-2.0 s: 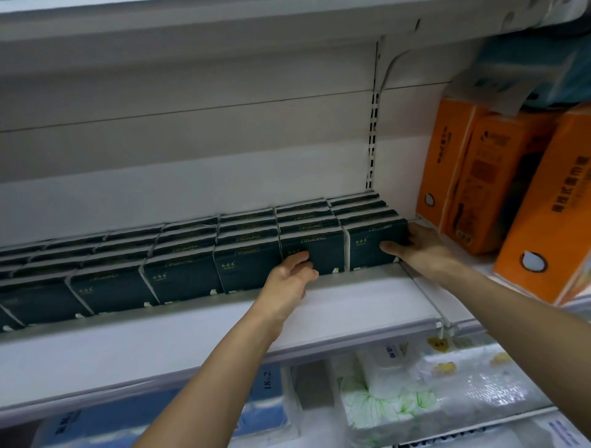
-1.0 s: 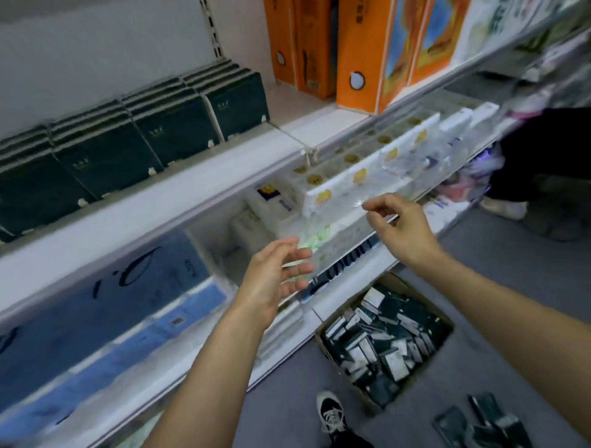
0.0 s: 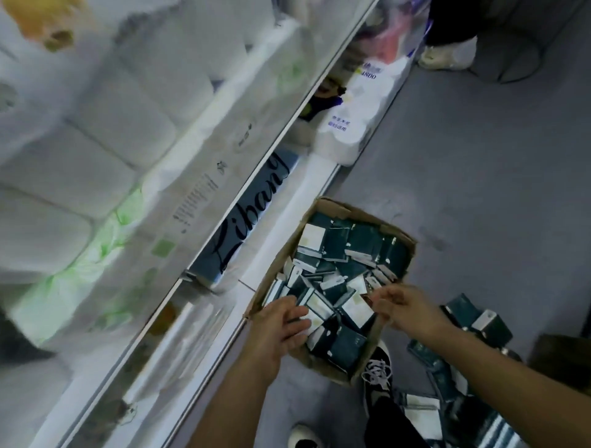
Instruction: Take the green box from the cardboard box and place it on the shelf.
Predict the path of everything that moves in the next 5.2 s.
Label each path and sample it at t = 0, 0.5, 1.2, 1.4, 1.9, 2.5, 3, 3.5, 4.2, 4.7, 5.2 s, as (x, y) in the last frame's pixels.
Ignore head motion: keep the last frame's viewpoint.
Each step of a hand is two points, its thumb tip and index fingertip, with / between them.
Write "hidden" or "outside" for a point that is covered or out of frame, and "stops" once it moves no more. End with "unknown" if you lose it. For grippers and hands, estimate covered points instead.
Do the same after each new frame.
dark green tissue pack: (364, 242) (364, 242) (358, 241) (359, 237) (355, 251) (290, 271) outside hidden hidden hidden hidden
dark green tissue pack: (312, 239) (312, 239) (321, 242) (324, 243) (311, 254) (240, 295) outside hidden hidden hidden hidden
dark green tissue pack: hidden hidden (321, 267) (326, 267) (318, 284) (256, 348) outside hidden hidden hidden hidden
left hand: (294, 300)/(299, 302) (312, 247)/(303, 250) (335, 242)/(303, 252) (335, 245)/(313, 252) (319, 263)/(306, 261) (252, 305)/(237, 299) outside/(37, 392) unknown
right hand: (381, 306)/(377, 307) (373, 253)/(370, 254) (364, 261)/(361, 234) (364, 249)/(361, 230) (368, 236)/(364, 231) (321, 292)/(306, 252) outside/(48, 278) unknown

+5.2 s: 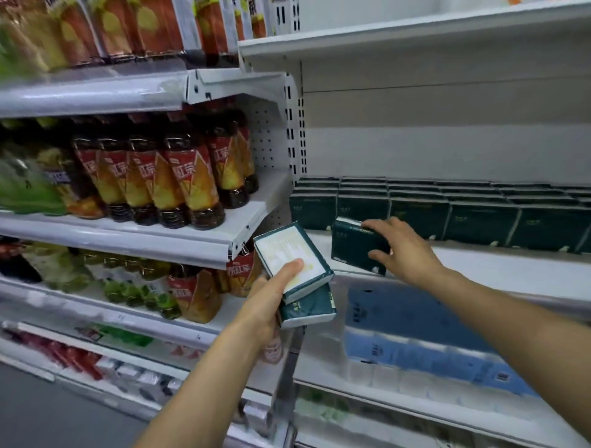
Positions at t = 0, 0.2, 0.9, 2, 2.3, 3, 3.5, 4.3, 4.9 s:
dark green tissue pack: (358, 246) (336, 237) (303, 217) (304, 212) stops
dark green tissue pack: (292, 260) (282, 259) (281, 243) (327, 213) (349, 195) (326, 247) (371, 223) (360, 222) (357, 215)
dark green tissue pack: (308, 306) (296, 302) (293, 281) (322, 265) (311, 257) (306, 279) (308, 242) (314, 240) (370, 237)
left hand: (304, 263)/(297, 267) (292, 262)/(290, 267) (287, 243)/(283, 253) (327, 254)/(323, 246) (309, 244)/(306, 244) (311, 237)/(302, 236) (304, 227)/(300, 226) (301, 218)/(303, 223) (335, 223)/(336, 223)
right hand: (370, 252)/(363, 224) (347, 243)/(342, 216) (318, 222)/(312, 198) (322, 200)/(332, 208) (347, 196)/(364, 180) (340, 217)/(337, 241) (384, 226)/(386, 218) (376, 221)/(394, 224) (377, 232)/(384, 230)

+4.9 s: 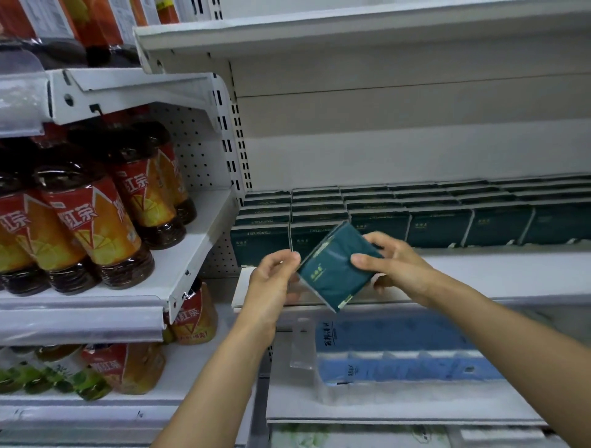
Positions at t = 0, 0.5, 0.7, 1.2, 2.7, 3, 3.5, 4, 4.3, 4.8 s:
dark green tissue pack: (339, 265) (397, 243) (390, 242) (382, 242) hidden hidden hidden hidden hidden hidden
left hand: (297, 254)/(297, 252) (316, 255)/(304, 237) (327, 254)/(314, 234) (332, 253)/(321, 234) outside outside outside outside outside outside
right hand: (347, 260)/(352, 253) (413, 252)/(415, 246) (407, 250)/(416, 239) (397, 249)/(410, 241) outside outside outside outside outside outside

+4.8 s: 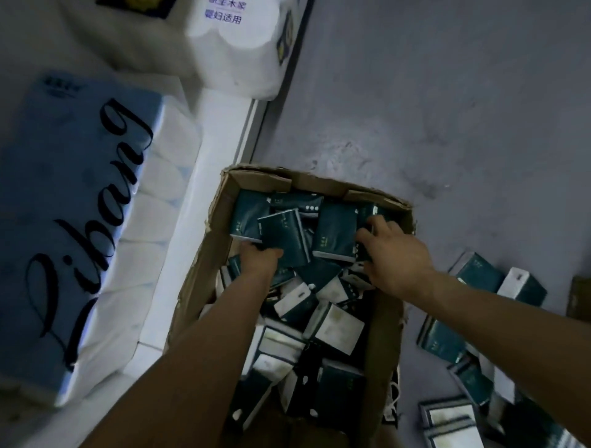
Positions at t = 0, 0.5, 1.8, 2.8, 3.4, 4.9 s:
dark green tissue pack: (372, 220) (372, 220) (327, 261) hidden hidden hidden
dark green tissue pack: (284, 238) (296, 237) (260, 276) hidden hidden hidden
left hand: (282, 253)/(266, 243) (305, 231)/(295, 236) (291, 297)/(271, 276) unknown
right hand: (365, 260)/(358, 233) (357, 246)/(359, 221) (319, 267)/(326, 237) unknown

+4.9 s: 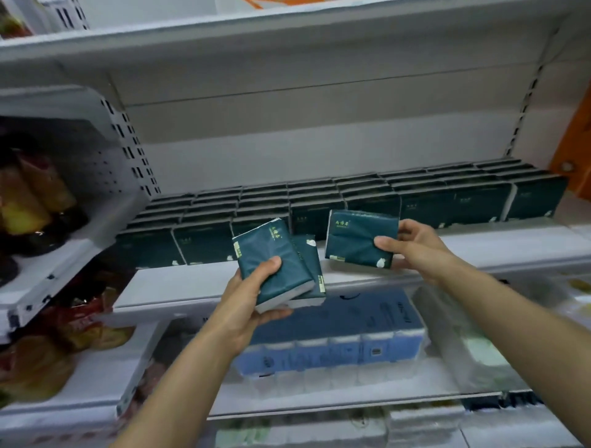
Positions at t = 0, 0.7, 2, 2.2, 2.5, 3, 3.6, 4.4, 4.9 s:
dark green tissue pack: (362, 238) (321, 230) (339, 221) stops
dark green tissue pack: (310, 271) (285, 264) (397, 230) (400, 229) (386, 229) (378, 229) (376, 228) (362, 225) (362, 225)
dark green tissue pack: (272, 263) (250, 259) (311, 246) (317, 242) (318, 243) (319, 241) (321, 241) (404, 221) (447, 228)
left hand: (280, 262)/(279, 261) (251, 254)/(257, 256) (313, 238)/(313, 234) (318, 235)/(321, 232) (321, 234)/(324, 230) (322, 232)/(323, 229) (323, 232)/(324, 229) (402, 222)/(390, 217) (401, 225)/(387, 220)
right hand: (375, 242)/(381, 234) (335, 231)/(347, 215) (417, 235)/(419, 226) (423, 242)/(424, 235) (407, 239)/(408, 231) (398, 238)/(398, 230) (401, 237)/(405, 226) (423, 222)/(420, 215) (462, 223)/(457, 206)

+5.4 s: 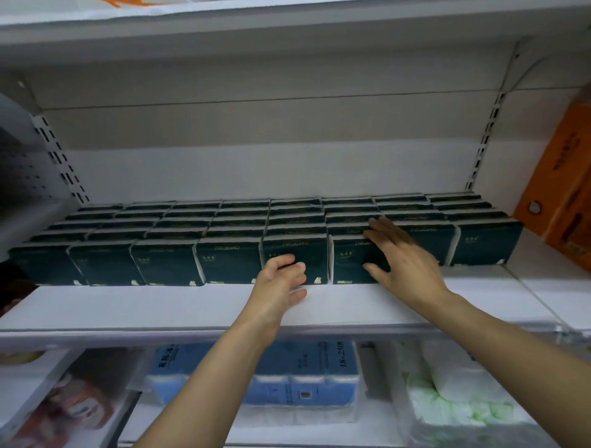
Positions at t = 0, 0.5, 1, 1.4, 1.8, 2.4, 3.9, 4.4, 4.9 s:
left hand: (302, 266)/(298, 258) (302, 263)/(299, 257) (344, 288)/(349, 281) (407, 433)/(413, 429) outside outside outside outside outside
right hand: (365, 260)/(366, 227) (365, 266)/(368, 233) (413, 292)/(406, 277) outside outside outside outside outside outside

